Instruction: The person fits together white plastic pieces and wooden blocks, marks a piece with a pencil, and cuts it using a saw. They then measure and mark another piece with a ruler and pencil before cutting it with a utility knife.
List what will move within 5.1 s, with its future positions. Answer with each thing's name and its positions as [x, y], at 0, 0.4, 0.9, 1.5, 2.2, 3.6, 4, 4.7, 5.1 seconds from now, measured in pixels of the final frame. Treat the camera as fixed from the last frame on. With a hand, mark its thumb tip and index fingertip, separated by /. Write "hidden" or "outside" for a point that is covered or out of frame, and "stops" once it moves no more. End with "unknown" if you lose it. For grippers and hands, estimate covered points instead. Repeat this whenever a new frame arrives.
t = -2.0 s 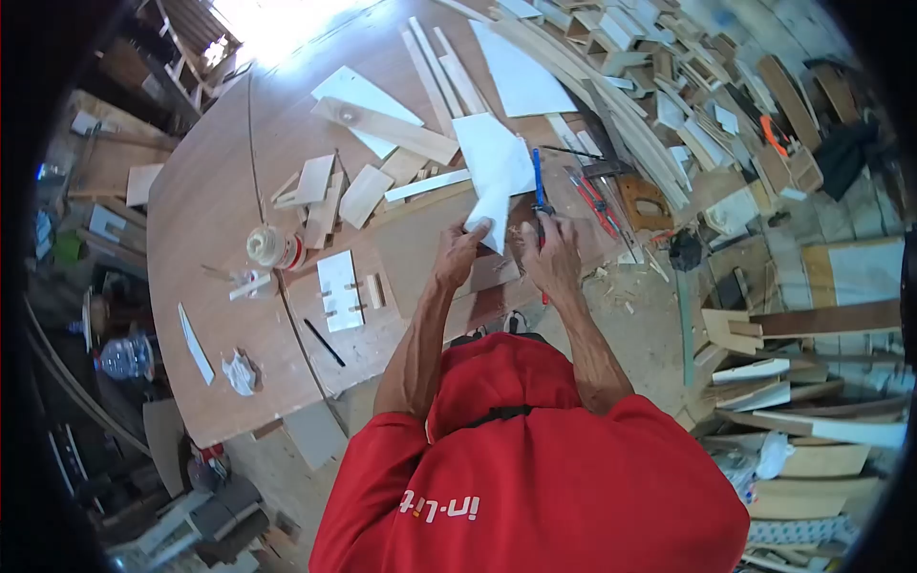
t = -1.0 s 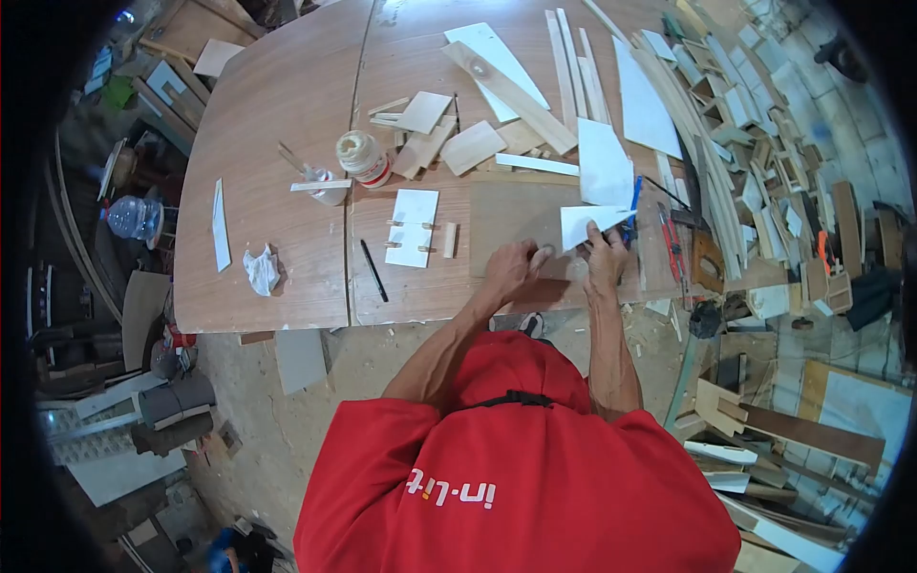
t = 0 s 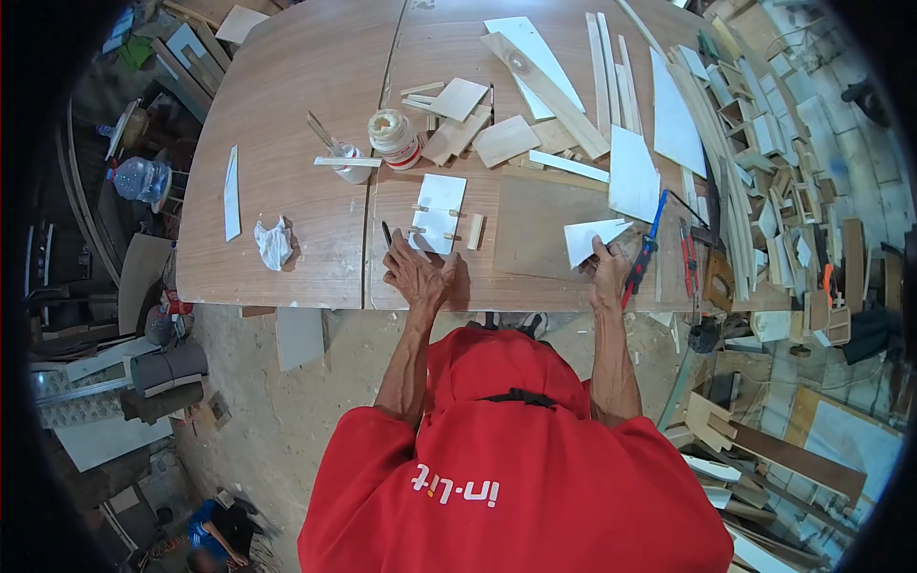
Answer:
white triangular plastic piece: [590, 239] [588, 239] [598, 229] [575, 210] stops
white panel assembly with wooden blocks: [437, 213] [436, 214] [519, 225] [538, 242] stops
left hand: [453, 259]/[396, 233] [449, 255]/[395, 231] [504, 273]/[468, 223] [529, 279]/[508, 225] stops
right hand: [595, 237]/[591, 238] [595, 236]/[590, 242] [608, 231]/[601, 232] [583, 216]/[583, 212] stops

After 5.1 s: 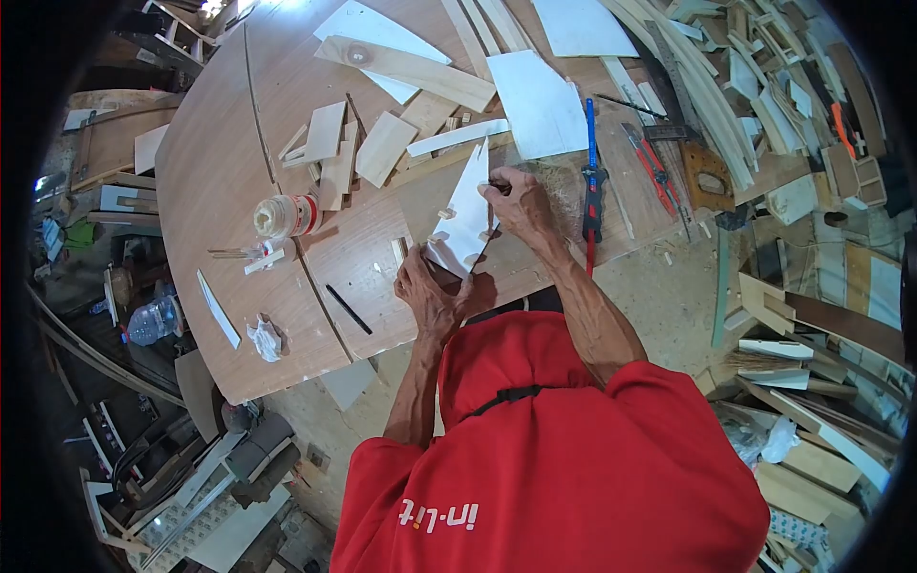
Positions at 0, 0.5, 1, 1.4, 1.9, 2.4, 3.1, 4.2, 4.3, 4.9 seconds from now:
white triangular plastic piece: [473, 185] [473, 185] [472, 186] [473, 187] [479, 189] [458, 220] [453, 212] [473, 195] [475, 197] [479, 199]
left hand: [469, 280]/[418, 245] [470, 277]/[418, 244] [469, 278]/[418, 244] [470, 278]/[419, 246] [471, 278]/[420, 244] [426, 227]/[416, 211] [416, 205]/[418, 202] [431, 184]/[432, 184] stops
right hand: [483, 187]/[490, 185] [483, 187]/[489, 183] [483, 187]/[489, 182] [485, 185]/[490, 180] [491, 177]/[494, 173] [453, 196]/[452, 188] [477, 201]/[474, 194] [502, 188]/[501, 181] [503, 191]/[501, 183] [507, 203]/[510, 187]

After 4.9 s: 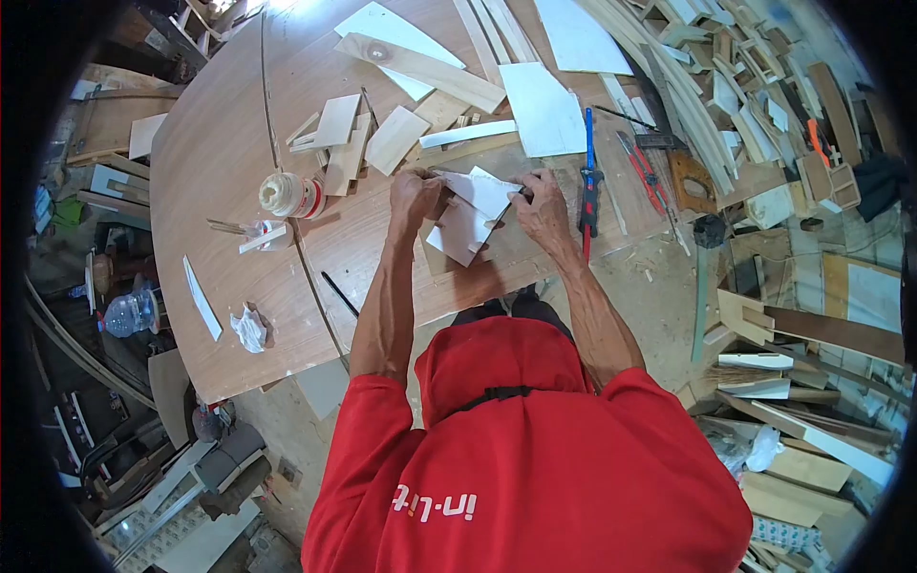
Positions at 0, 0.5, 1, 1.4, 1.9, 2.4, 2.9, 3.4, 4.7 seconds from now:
left hand: [439, 181]/[438, 182] [436, 185]/[434, 187] [441, 185]/[437, 192] [438, 187]/[433, 194] [425, 191]/[416, 186] [503, 249]/[482, 208] [431, 182]/[425, 189] stops
right hand: [512, 195]/[514, 182] [510, 199]/[510, 185] [508, 202]/[509, 186] [505, 204]/[509, 184] [514, 194]/[519, 174] [550, 191]/[550, 176] [521, 206]/[513, 179] stops

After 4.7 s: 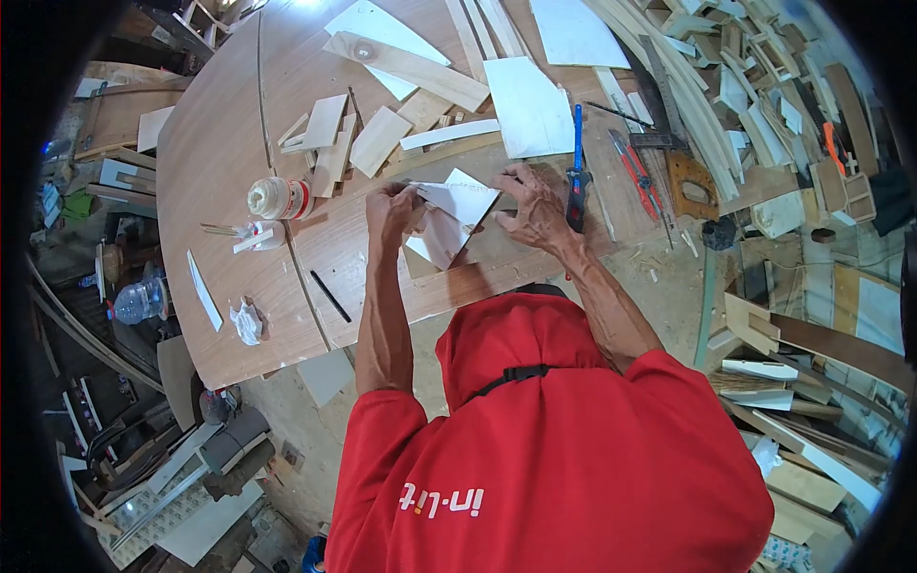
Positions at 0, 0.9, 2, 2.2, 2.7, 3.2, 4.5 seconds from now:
white triangular plastic piece: [461, 201] [455, 200] [459, 195] [458, 194] [441, 193] [435, 193] [457, 195]
dark pencil: [618, 113] [618, 113] [611, 80] [582, 67] [464, 172] [461, 178] [490, 152]
left hand: [414, 187]/[414, 190] [498, 234]/[485, 216] [503, 236]/[488, 224] [514, 231]/[486, 213] [509, 239]/[497, 205] [505, 234]/[496, 200] [510, 246]/[493, 215]
right hand: [500, 213]/[496, 182] [631, 177]/[632, 168] [625, 99]/[629, 91] [568, 89]/[568, 82] [450, 178]/[449, 183] [447, 191]/[445, 191] [465, 155]/[458, 149]

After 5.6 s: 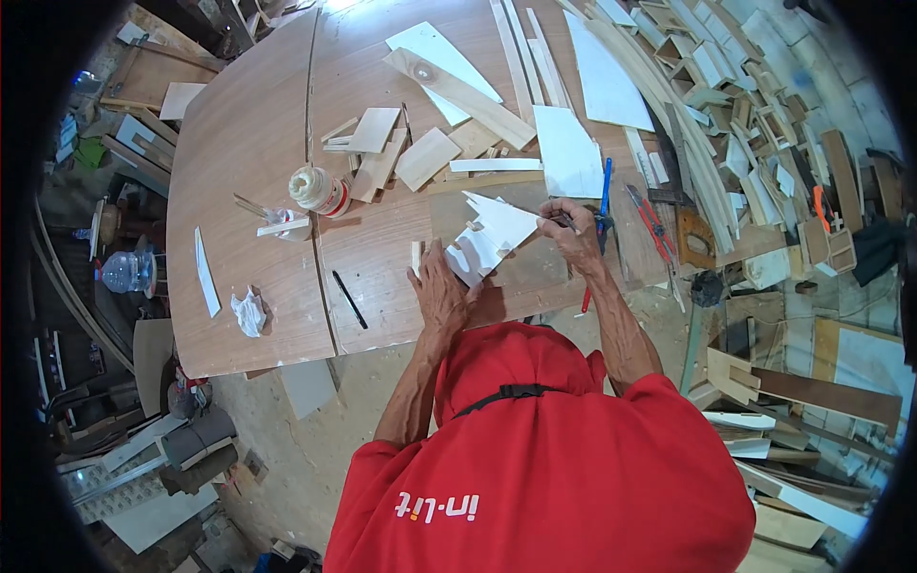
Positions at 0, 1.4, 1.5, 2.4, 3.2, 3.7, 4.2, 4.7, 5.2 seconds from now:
white triangular plastic piece: [503, 222] [514, 236] [515, 237] [517, 225] [520, 228] [518, 228] [517, 229] [504, 230] [504, 230]
white panel assembly with wooden blocks: [476, 252] [396, 237] [389, 237] stops
dark pencil: [562, 221] [566, 274] [567, 275] [580, 299] [662, 245] [658, 239] [639, 242] [667, 241] [654, 234]
red utility knife: [652, 225] [652, 225] [652, 225] [652, 225] [652, 225] [646, 208] [648, 211] [650, 207] [650, 201]
left hand: [478, 285]/[433, 242] [401, 280]/[357, 260] [397, 279]/[354, 262] [494, 239]/[508, 220] [514, 254]/[507, 221] [507, 250]/[501, 221] [508, 243]/[503, 216] [556, 199]/[537, 171] [550, 170]/[531, 163]
right hand: [540, 222]/[542, 212] [546, 262]/[553, 256] [547, 263]/[553, 257] [572, 272]/[566, 269] [654, 238]/[665, 223] [649, 230]/[659, 217] [617, 233]/[623, 223] [647, 236]/[660, 224] [632, 230]/[647, 215]

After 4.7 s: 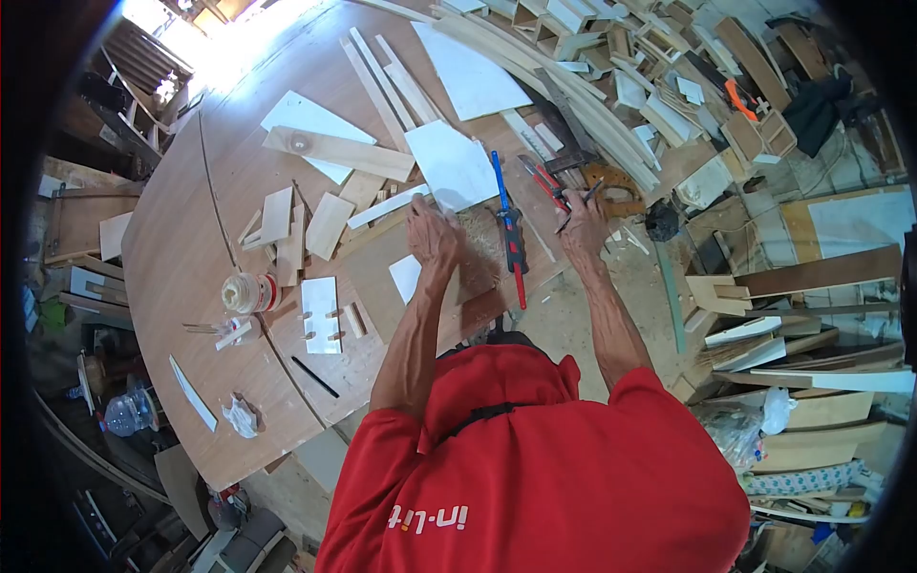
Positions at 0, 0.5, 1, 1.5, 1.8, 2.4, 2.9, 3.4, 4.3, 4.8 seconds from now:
white triangular plastic piece: [405, 275] [405, 275] [405, 275] [405, 275] [405, 275] [405, 275] [405, 275] [435, 253] [426, 257] [427, 258]
dark pencil: [580, 206] [564, 206] [562, 203] [572, 203] [625, 243] [625, 247] [621, 201] [611, 142] [604, 130] [605, 124]
white four-sided plastic sheet: [453, 165] [452, 162] [403, 135] stops
metal try square: [576, 129] [576, 129] [576, 129] [576, 129] [576, 129] [576, 129] [576, 129] [576, 129] [578, 116] [577, 110]
left hand: [452, 215]/[425, 197] [439, 188]/[421, 189] [405, 151]/[397, 160] [509, 133]/[497, 121] [537, 144]/[536, 128] [585, 168]/[575, 153] [536, 155]/[530, 137] [431, 266]/[419, 247] [422, 282]/[410, 265] [422, 280]/[410, 264]
right hand: [559, 210]/[567, 193] [540, 212]/[550, 191] [539, 210]/[550, 188] [548, 204]/[559, 185] [601, 238]/[613, 225] [600, 246]/[614, 230] [607, 190]/[614, 183] [587, 141]/[604, 140] [587, 140]/[599, 132] [586, 128]/[600, 129]

